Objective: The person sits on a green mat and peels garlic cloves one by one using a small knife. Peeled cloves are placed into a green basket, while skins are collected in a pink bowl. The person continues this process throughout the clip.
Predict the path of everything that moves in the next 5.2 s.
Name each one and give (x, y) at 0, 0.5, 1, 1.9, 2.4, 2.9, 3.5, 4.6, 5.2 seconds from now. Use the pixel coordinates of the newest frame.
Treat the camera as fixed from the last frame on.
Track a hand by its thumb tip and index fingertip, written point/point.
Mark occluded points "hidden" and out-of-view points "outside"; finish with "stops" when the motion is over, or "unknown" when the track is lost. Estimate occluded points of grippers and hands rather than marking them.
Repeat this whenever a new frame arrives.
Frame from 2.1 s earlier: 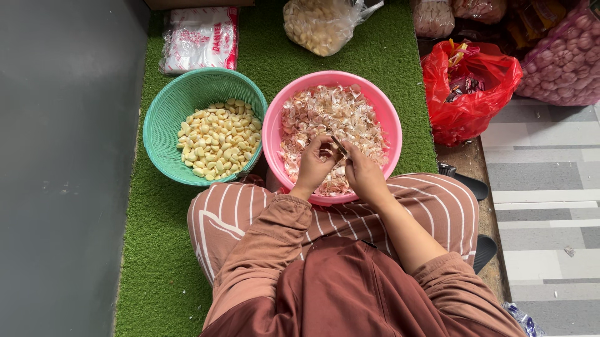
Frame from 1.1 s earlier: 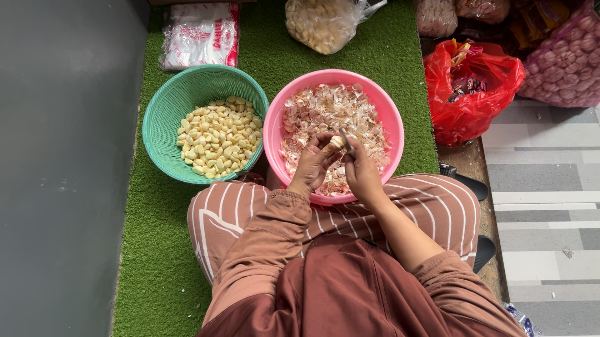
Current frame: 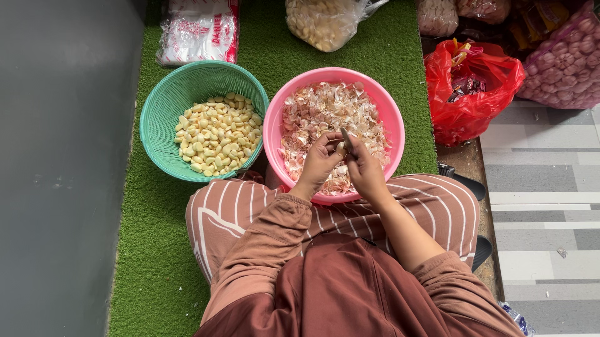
small knife: (349, 146) (366, 150) (362, 150) (357, 154) (361, 153) (354, 154) (382, 136) (360, 145) (358, 143)
left hand: (344, 148)/(344, 136) (334, 149)/(339, 139) (344, 152)/(342, 139) (346, 155)/(344, 147) (344, 155)/(348, 144) (348, 153)/(346, 144) (351, 160)/(353, 147) (353, 160)/(350, 149) (328, 140)/(339, 136)
right hand: (349, 160)/(347, 138) (359, 151)/(359, 151) (357, 157)/(351, 143) (355, 155)/(356, 144) (354, 160)/(351, 147) (352, 160)/(355, 148) (379, 141)/(380, 135) (359, 155)/(358, 143) (358, 153)/(360, 142)

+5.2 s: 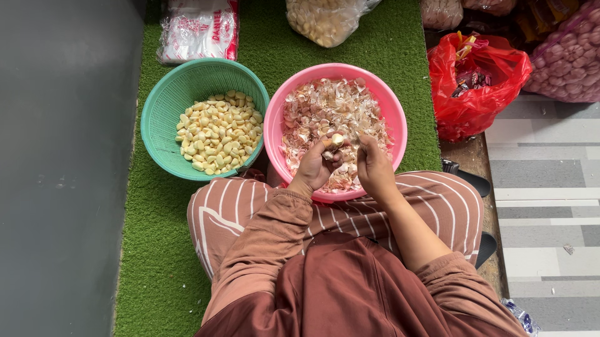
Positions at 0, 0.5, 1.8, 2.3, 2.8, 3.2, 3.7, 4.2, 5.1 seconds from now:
small knife: (359, 141) (369, 140) (358, 148) (358, 147) (358, 144) (373, 133) (388, 132) (375, 135) (368, 147)
garlic clove: (337, 139) (344, 147) (341, 142) (343, 142) (346, 146) (342, 150) (314, 137) (244, 129) hidden
left hand: (329, 138)/(340, 134) (341, 148)/(345, 138) (339, 147)/(339, 135) (342, 146)/(341, 138) (337, 142)/(342, 135) (338, 144)/(343, 136) (310, 131)/(321, 131) (242, 125)/(246, 124) (330, 139)/(344, 136)
right hand: (359, 151)/(362, 140) (369, 147)/(367, 138) (358, 158)/(360, 135) (355, 153)/(357, 143) (360, 150)/(361, 141) (375, 141)/(378, 131) (384, 139)/(382, 131) (372, 143)/(371, 140) (363, 153)/(366, 135)

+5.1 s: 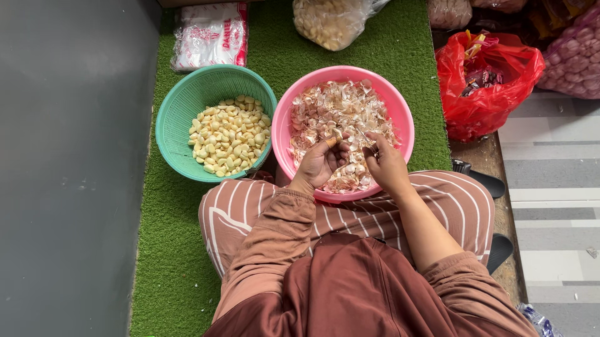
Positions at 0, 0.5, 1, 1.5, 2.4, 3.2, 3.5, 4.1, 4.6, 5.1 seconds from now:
small knife: (371, 146) (375, 137) (372, 138) (360, 148) (357, 146) (381, 145) (374, 145) (360, 146) (359, 146) (380, 134)
garlic clove: hidden hidden (346, 165) (346, 155) (347, 155) (348, 152) (353, 148) (349, 142) (351, 143) (344, 135)
left hand: (333, 139)/(347, 136) (341, 152)/(336, 139) (352, 172)/(349, 159) (352, 159)/(350, 146) (340, 147)/(337, 137) (355, 157)/(351, 148) (358, 155)/(359, 140) (350, 148)/(348, 137) (351, 149)/(349, 139) (339, 140)/(341, 127)
right hand: (366, 152)/(368, 134) (368, 148)/(378, 125) (367, 148)/(373, 126) (355, 160)/(361, 154) (347, 157)/(355, 152) (368, 137)/(366, 134) (360, 146)/(360, 144) (360, 156)/(361, 137) (358, 152)/(361, 143) (378, 140)/(378, 137)

